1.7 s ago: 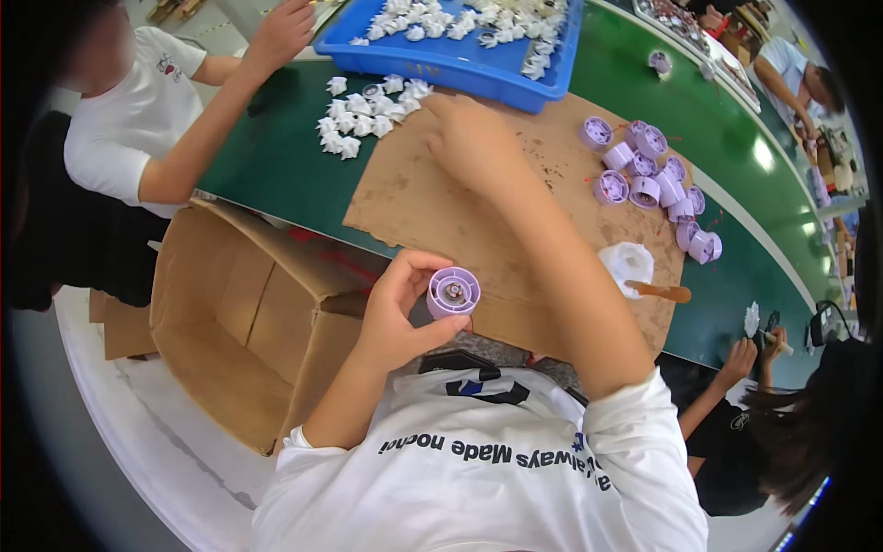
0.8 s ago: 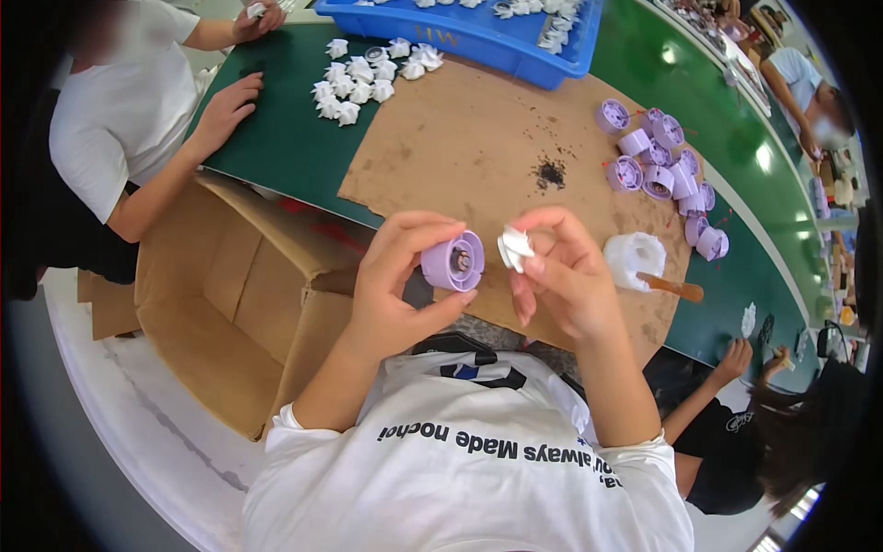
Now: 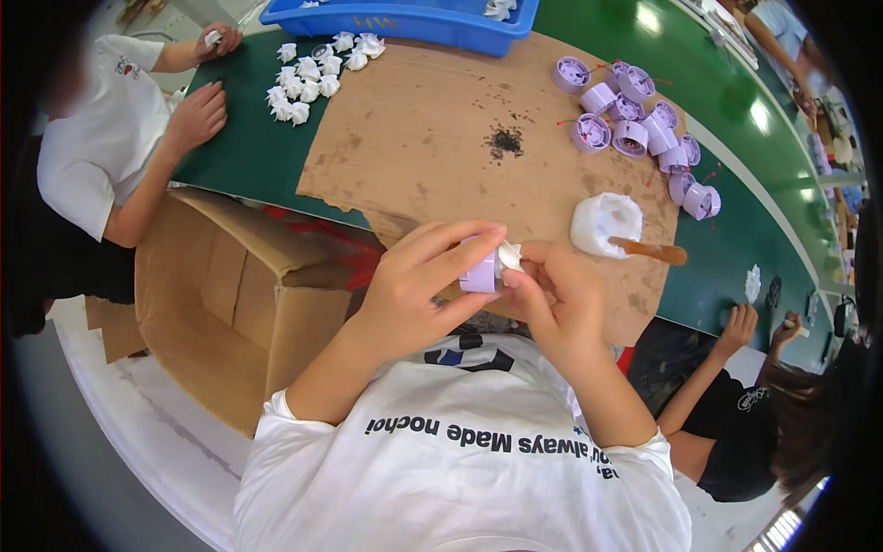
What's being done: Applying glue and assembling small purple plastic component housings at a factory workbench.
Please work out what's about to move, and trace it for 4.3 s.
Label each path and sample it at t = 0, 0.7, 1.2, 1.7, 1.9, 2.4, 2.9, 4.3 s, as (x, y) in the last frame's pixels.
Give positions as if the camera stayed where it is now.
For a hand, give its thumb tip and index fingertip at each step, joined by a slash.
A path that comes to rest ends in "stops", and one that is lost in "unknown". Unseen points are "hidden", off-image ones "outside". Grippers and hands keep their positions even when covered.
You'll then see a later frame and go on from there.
purple plastic housing: (479, 269) (480, 277) (734, 337) (709, 270) (718, 268) (718, 268) hidden hidden
purple plastic housing: (597, 98) (597, 98) (597, 98) (592, 102) (593, 73) (529, 213) (523, 230) (594, 289)
wooden glue spatula: (647, 250) (647, 250) (647, 250) (647, 250) (647, 250) (646, 249) (665, 257) (638, 292)
white plastic impeller: (509, 258) (508, 272) (745, 329) (713, 271) (722, 269) (722, 269) hidden hidden
left hand: (483, 287)/(502, 234) (496, 302)/(514, 236) (631, 278)/(664, 196) (576, 106)/(611, 91) (581, 88)/(604, 60) (518, 232)/(547, 186) (525, 259)/(541, 200) (570, 305)/(632, 249)
right hand: (506, 276)/(509, 261) (507, 353)/(543, 282) (709, 353)/(762, 315) (702, 275)/(722, 263) (716, 274)/(734, 262) (655, 255)/(665, 250) (705, 275)/(697, 262) (674, 304)/(670, 274)

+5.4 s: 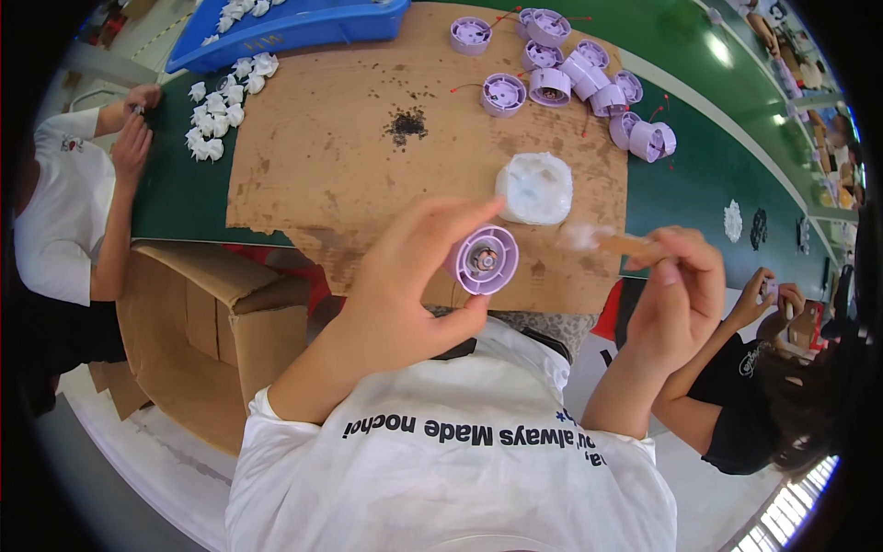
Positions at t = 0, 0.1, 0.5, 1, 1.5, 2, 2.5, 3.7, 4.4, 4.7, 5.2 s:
purple plastic housing: (484, 259) (474, 252) (495, 271) (531, 283) (433, 282) (270, 292) (269, 296) (372, 258) (452, 272) (550, 301) (576, 313)
wooden glue spatula: (618, 243) (641, 220) (596, 203) (587, 199) stops
white plastic impeller: hidden hidden hidden hidden hidden hidden hidden hidden (678, 171) (645, 281) (590, 296)
white plastic impeller: hidden hidden hidden hidden hidden hidden hidden (587, 146) (613, 167) stops
white plastic impeller: hidden hidden hidden hidden hidden hidden hidden (581, 132) (597, 160) stops
left hand: (474, 290)/(503, 209) (468, 284)/(488, 205) (491, 297)/(509, 235) (527, 312)/(549, 227) (445, 314)/(444, 243) (305, 309)/(281, 260) (303, 312)/(280, 263) (378, 282)/(363, 215) (444, 304)/(434, 223) (518, 334)/(536, 239) (542, 335)/(573, 268)
right hand: (661, 269)/(663, 234) (676, 253)/(678, 216) (631, 210)/(632, 197) (626, 201)/(621, 187) (483, 168)/(495, 155) (262, 94)/(254, 71) (270, 95)/(269, 76) (573, 150)/(597, 131) (677, 180)/(678, 155) (664, 288)/(647, 247) (590, 300)/(595, 295)

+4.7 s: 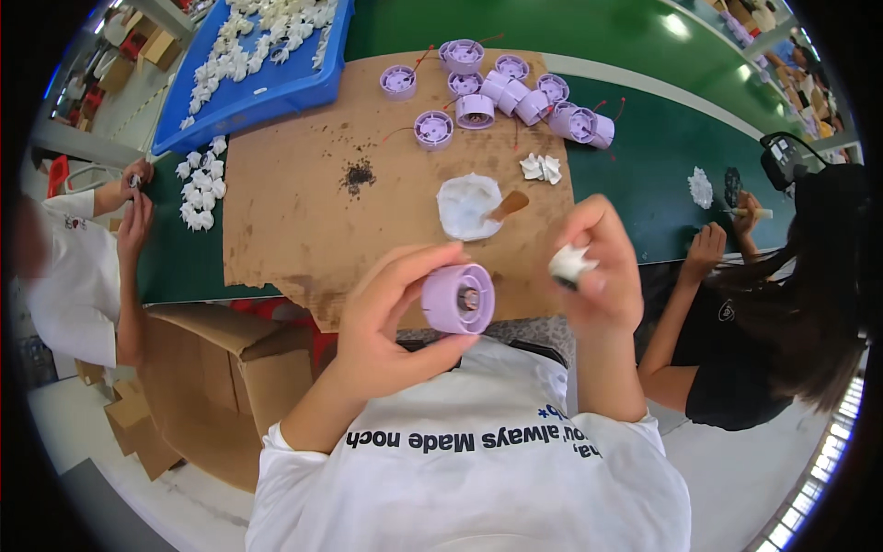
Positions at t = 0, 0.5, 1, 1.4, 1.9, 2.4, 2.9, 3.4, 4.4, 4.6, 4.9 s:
purple plastic housing: (458, 299) (489, 307) (483, 359) (488, 340) (507, 369) (571, 336) (645, 211) (629, 212) hidden hidden hidden
purple plastic housing: (433, 130) (433, 130) (433, 130) (433, 130) (433, 130) (433, 130) (428, 125) (411, 226) (438, 244) (444, 251) (446, 255)
wooden glue spatula: (506, 208) (506, 208) (506, 208) (506, 208) (506, 208) (506, 208) (506, 208) (501, 207) (522, 232) (508, 240) (499, 244)
white plastic impeller: (570, 266) (518, 291) (507, 341) (495, 315) (521, 346) (583, 318) (646, 208) hidden hidden hidden hidden
left hand: (464, 337)/(454, 252) (489, 335)/(494, 269) (490, 374)/(486, 308) (470, 340)/(458, 258) (489, 366)/(483, 291) (488, 346)/(500, 289) (435, 138)/(425, 102) (384, 217)/(425, 206) (406, 246)/(435, 203) (414, 254)/(442, 206) (417, 258)/(443, 208)
right hand: (585, 268)/(569, 235) (518, 295)/(525, 290) (512, 352)/(514, 334) (504, 321)/(515, 303) (524, 360)/(532, 345) (556, 324)/(575, 283) (643, 215)/(668, 190) (499, 210)/(504, 187) (567, 217)/(552, 202) (550, 221)/(534, 211) (542, 221)/(527, 212)

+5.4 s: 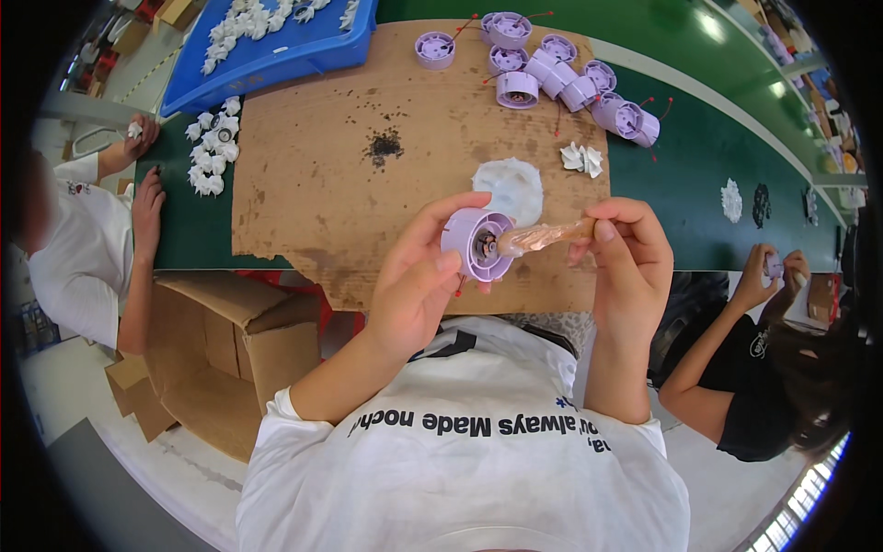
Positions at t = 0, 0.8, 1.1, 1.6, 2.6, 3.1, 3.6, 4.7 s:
purple plastic housing: (477, 244) (474, 285) (483, 284) (470, 290) (488, 284) (483, 290) (437, 274) (661, 204)
purple plastic housing: (435, 50) (435, 50) (435, 50) (435, 50) (435, 50) (435, 50) (435, 50) (429, 76)
wooden glue spatula: (550, 235) (550, 195) stops
white plastic impeller: (590, 161) (590, 161) (590, 161) (604, 163) (524, 284) (514, 292) (470, 278) hidden
left hand: (450, 249)/(482, 196) (451, 252)/(496, 246) (470, 258)/(509, 241) (447, 264)/(490, 272) (487, 324)/(480, 246) (482, 323)/(482, 252) (463, 335)/(438, 262) (445, 87)/(432, 68)
right hand: (600, 224)/(592, 208) (586, 192)/(586, 182) (604, 192)/(602, 176) (601, 172)/(610, 158) (521, 307)/(537, 273) (517, 314)/(524, 282) (524, 366)/(527, 309) (630, 215)/(653, 185)

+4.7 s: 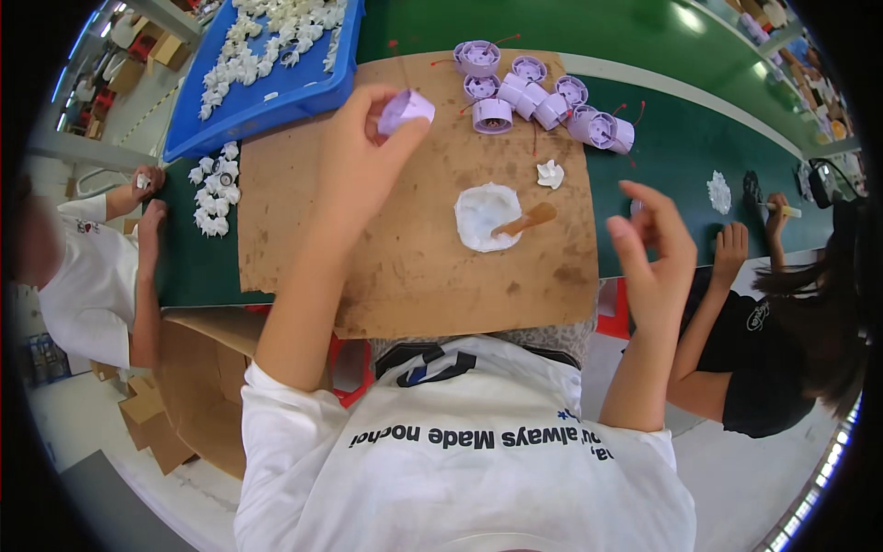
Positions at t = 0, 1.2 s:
purple plastic housing: (406, 115) (438, 252)
wooden glue spatula: (526, 221) (571, 225)
left hand: (421, 124)/(408, 106) (422, 263)/(436, 217)
right hand: (607, 223)/(628, 191) (596, 225)/(579, 216)

